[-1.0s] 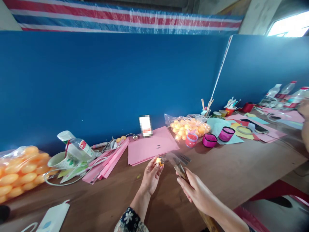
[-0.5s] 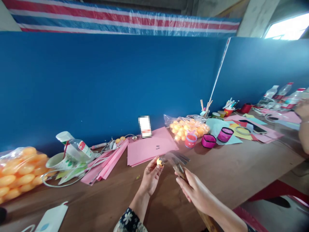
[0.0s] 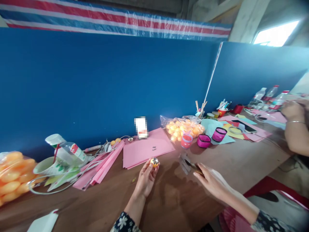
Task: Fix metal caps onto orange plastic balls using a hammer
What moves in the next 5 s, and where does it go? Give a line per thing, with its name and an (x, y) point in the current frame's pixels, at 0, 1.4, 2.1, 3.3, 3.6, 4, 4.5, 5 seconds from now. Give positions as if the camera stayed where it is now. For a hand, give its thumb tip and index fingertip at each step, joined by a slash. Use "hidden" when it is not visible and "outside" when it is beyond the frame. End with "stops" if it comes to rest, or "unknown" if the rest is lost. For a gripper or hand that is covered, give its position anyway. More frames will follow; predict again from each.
claw hammer with wooden handle: (212, 182) (230, 168) (216, 164) stops
right hand: (196, 172)/(196, 169) (214, 164)/(207, 159) (179, 162)/(174, 156) (156, 165)/(153, 157) (156, 165)/(153, 158) (156, 165)/(153, 157) (155, 165)/(154, 156) (156, 166)/(152, 158)

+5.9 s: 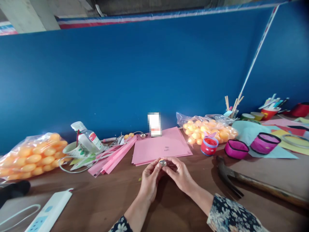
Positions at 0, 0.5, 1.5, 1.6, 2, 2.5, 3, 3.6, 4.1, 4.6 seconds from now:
right hand: (165, 168)/(163, 159) (165, 167)/(163, 158) (166, 164)/(164, 161) (166, 164)/(164, 161) (166, 164)/(165, 162) (167, 161)/(166, 162) (167, 162)/(165, 163) stops

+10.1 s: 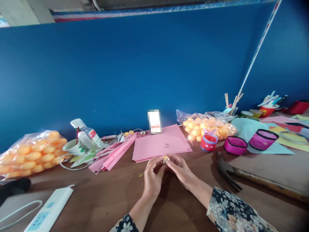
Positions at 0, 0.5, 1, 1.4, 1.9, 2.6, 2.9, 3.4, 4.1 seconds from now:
left hand: (165, 165)/(164, 159) (166, 165)/(162, 157) (166, 165)/(164, 157) (166, 166)/(164, 157) (167, 166)/(163, 155) stops
right hand: (167, 160)/(164, 157) (168, 158)/(165, 155) (168, 158)/(165, 158) (169, 157)/(165, 160) (171, 154)/(164, 158) (171, 154)/(165, 156) (168, 158)/(165, 157) (167, 159)/(166, 158) (166, 160)/(165, 158)

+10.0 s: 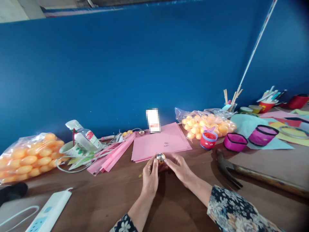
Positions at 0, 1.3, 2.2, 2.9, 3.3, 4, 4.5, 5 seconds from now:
right hand: (166, 159)/(162, 154) (166, 159)/(161, 154) (168, 158)/(165, 159) (170, 159)/(164, 160) (170, 159)/(165, 159) (167, 160)/(164, 160) (164, 159)/(162, 156) (166, 160)/(163, 156)

